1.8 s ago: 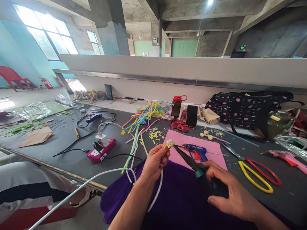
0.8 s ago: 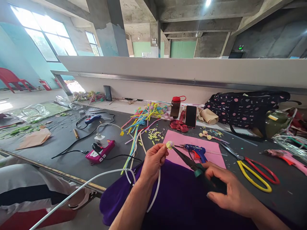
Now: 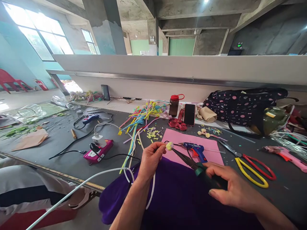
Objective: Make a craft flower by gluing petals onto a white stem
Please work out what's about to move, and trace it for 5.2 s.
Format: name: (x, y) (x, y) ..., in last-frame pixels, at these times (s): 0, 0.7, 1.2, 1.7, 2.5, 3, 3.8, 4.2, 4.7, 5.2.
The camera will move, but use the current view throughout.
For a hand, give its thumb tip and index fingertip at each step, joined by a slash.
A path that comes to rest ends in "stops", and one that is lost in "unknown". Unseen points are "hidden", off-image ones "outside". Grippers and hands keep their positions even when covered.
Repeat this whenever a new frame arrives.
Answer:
pale yellow craft flower on white stem: (169, 146) (162, 141) (168, 144) (181, 137) (175, 132) (175, 133) (177, 134) (176, 134) (176, 135) (177, 136)
green-handled long-nose pliers: (200, 169) (202, 170) (204, 162) (217, 159) (209, 163) (205, 164) (204, 163) (204, 163) (205, 164) (208, 166)
left hand: (167, 146)/(167, 147) (162, 145)/(162, 149) (169, 150)/(169, 151) (185, 147)/(180, 148) (176, 136)/(175, 140) (175, 137)/(174, 138) (176, 139)/(175, 139) stops
right hand: (215, 191)/(215, 187) (219, 185)/(215, 186) (224, 188)/(210, 178) (240, 187)/(224, 175) (223, 191)/(221, 181) (219, 192)/(219, 185) (216, 189)/(219, 182) (217, 188)/(218, 181) (218, 189)/(219, 182) (225, 193)/(221, 186)

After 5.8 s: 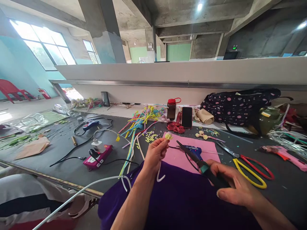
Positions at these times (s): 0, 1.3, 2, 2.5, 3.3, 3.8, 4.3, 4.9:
pale yellow craft flower on white stem: (168, 136) (171, 140) (171, 141) (173, 145) (167, 139) (180, 148) (212, 160) (210, 162)
green-handled long-nose pliers: (204, 167) (200, 166) (201, 167) (203, 169) (207, 166) (190, 175) stops
left hand: (169, 140)/(168, 144) (172, 144)/(170, 147) (171, 144)/(169, 146) (172, 146)/(171, 150) (167, 143)/(165, 147) (178, 154)/(179, 158) (209, 166)/(210, 172) (208, 168)/(206, 172)
right hand: (218, 191)/(220, 184) (214, 192)/(216, 184) (214, 189)/(217, 185) (219, 189)/(221, 186) (220, 183)/(221, 182) (195, 186)/(196, 179) (222, 176)/(210, 152) (211, 168)/(207, 157)

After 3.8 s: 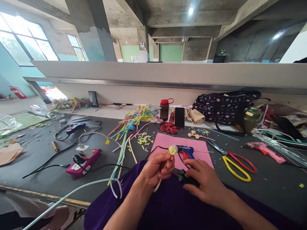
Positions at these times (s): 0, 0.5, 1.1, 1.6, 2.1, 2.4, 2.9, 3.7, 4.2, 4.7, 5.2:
pale yellow craft flower on white stem: (173, 150) (203, 160) (202, 162) (201, 160) (192, 151) (191, 153) (186, 160) (181, 154) (166, 151) (170, 153) (171, 152)
left hand: (171, 156)/(172, 160) (201, 167)/(201, 172) (200, 168)/(198, 173) (201, 167)/(198, 168) (192, 159)/(190, 161) (195, 162)/(194, 164) (191, 167)/(191, 169) (184, 161)/(185, 164) (167, 157)/(171, 159) (171, 158)/(175, 160) (171, 157)/(175, 160)
right hand: (188, 187)/(188, 180) (212, 175)/(201, 153) (202, 168)/(199, 157) (202, 169)/(198, 154) (191, 172)/(189, 170) (192, 169)/(191, 178) (194, 177)/(191, 179) (204, 170)/(203, 176) (200, 170)/(203, 179) (196, 173)/(199, 181) (188, 179)/(189, 177)

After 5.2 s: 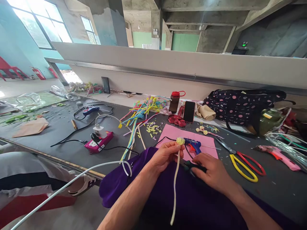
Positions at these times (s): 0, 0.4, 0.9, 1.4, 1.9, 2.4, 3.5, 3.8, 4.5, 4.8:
pale yellow craft flower on white stem: (180, 141) (180, 141) (174, 138) (172, 137) (180, 143) (179, 142) (183, 144) (182, 143) (175, 137) (173, 136)
green-handled long-nose pliers: (188, 165) (188, 166) (189, 168) (218, 146) (215, 154) (205, 160) (195, 162) (192, 159) (198, 155) (204, 155)
left hand: (181, 146)/(184, 149) (180, 145)/(183, 149) (175, 143)/(178, 145) (175, 142)/(177, 144) (181, 147)/(183, 150) (180, 147)/(183, 149) (185, 150)/(188, 152) (183, 148)/(186, 150) (177, 142)/(178, 142) (175, 140)/(175, 141)
right hand: (194, 169)/(195, 167) (194, 182)/(190, 164) (197, 172)/(193, 167) (220, 146)/(208, 148) (229, 162)/(208, 160) (205, 176)/(199, 165) (193, 167)/(197, 168) (195, 164)/(195, 161) (204, 169)/(206, 166) (210, 171)/(212, 169)

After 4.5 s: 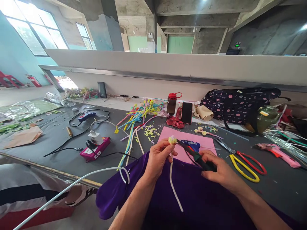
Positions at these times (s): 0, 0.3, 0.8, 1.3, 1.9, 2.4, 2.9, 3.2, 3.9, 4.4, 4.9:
green-handled long-nose pliers: (197, 158) (203, 157) (201, 160) (201, 160) (200, 160) (202, 161) (203, 162) (203, 161) stops
left hand: (174, 145)/(176, 145) (172, 144)/(173, 145) (171, 143)/(171, 143) (172, 144)/(173, 144) (170, 144)/(171, 142) (169, 144)/(172, 142) (170, 143)/(170, 144) (169, 144)/(170, 145) (168, 144)/(170, 143) stops
right hand: (203, 172)/(206, 169) (210, 175)/(212, 171) (210, 178)/(212, 175) (209, 177)/(211, 174) (208, 175)/(210, 173) (212, 176)/(213, 173) (213, 178)/(218, 175) (213, 178)/(219, 175) (210, 177)/(215, 175) stops

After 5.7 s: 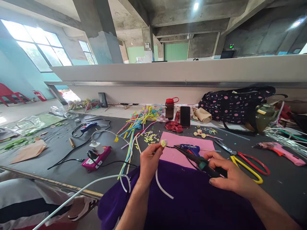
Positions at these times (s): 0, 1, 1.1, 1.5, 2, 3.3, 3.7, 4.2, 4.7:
pale yellow craft flower on white stem: (163, 143) (166, 148) (167, 149) (167, 147) (168, 147) (168, 147) (168, 147) (165, 145) (166, 146)
left hand: (164, 148)/(166, 148) (165, 154)/(168, 157) (167, 154)/(170, 157) (168, 152)/(171, 154) (169, 151)/(172, 153) (167, 150)/(170, 155) (167, 151)/(170, 154) (165, 149)/(169, 152) (167, 150)/(171, 153)

